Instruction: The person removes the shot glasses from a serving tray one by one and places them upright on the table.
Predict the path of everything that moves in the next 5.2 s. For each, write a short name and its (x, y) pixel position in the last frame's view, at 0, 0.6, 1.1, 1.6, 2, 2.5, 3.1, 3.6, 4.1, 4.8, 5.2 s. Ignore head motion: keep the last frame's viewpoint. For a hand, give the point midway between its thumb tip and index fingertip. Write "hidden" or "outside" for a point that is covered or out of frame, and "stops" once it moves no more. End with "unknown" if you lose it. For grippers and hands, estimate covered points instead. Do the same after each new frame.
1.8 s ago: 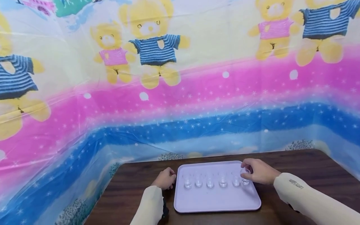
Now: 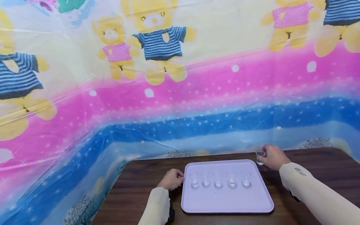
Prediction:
clear shot glass: (246, 181) (246, 181) (246, 181) (246, 181) (246, 179) (248, 171) (261, 161) (264, 165) stops
right hand: (253, 153) (252, 151) (243, 156) (237, 169) (237, 171) (239, 165) (252, 156) (255, 159) (254, 158) (233, 165) (226, 171)

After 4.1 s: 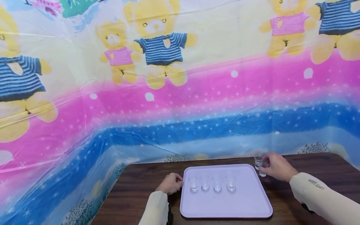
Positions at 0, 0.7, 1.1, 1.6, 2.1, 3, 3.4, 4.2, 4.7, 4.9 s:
clear shot glass: (231, 184) (231, 184) (231, 184) (231, 184) (232, 182) (248, 176) (259, 173) (269, 177) stops
right hand: (253, 163) (232, 169) (225, 175) (224, 176) (225, 174) (241, 169) (251, 166) (260, 170) (257, 166) (250, 165)

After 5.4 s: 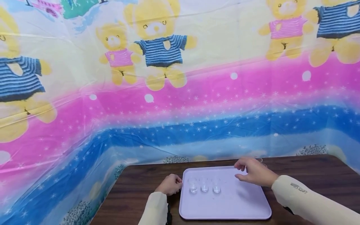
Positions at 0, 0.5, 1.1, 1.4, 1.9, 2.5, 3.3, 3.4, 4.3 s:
clear shot glass: (217, 186) (217, 186) (217, 185) (217, 186) (225, 183) (244, 176) (265, 178) (267, 178) (274, 187)
right hand: (229, 170) (212, 177) (211, 178) (211, 178) (219, 175) (237, 169) (258, 171) (260, 172) (265, 179)

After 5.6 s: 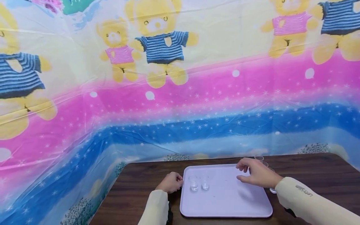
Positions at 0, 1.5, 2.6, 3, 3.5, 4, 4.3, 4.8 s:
clear shot glass: (205, 183) (204, 183) (215, 182) (229, 180) (248, 181) (269, 185) (279, 192) (281, 195)
right hand: (230, 171) (198, 176) (209, 174) (222, 173) (240, 173) (261, 178) (269, 184) (271, 187)

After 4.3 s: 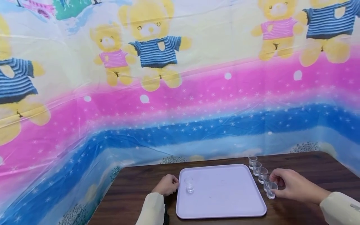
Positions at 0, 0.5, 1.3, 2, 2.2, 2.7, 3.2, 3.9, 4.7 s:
clear shot glass: (190, 186) (190, 186) (190, 186) (190, 186) (190, 186) (190, 186) (188, 185) (188, 186) (205, 186)
right hand: (262, 183) (264, 186) (245, 176) (215, 174) (207, 175) (189, 177) (186, 177) (183, 179) (200, 180)

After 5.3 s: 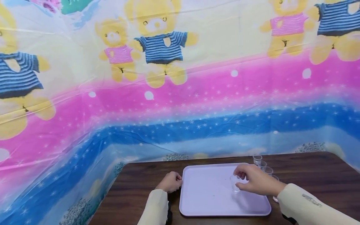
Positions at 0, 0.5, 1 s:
clear shot glass: (236, 184) (256, 190) (280, 202)
right hand: (229, 177) (249, 183) (272, 194)

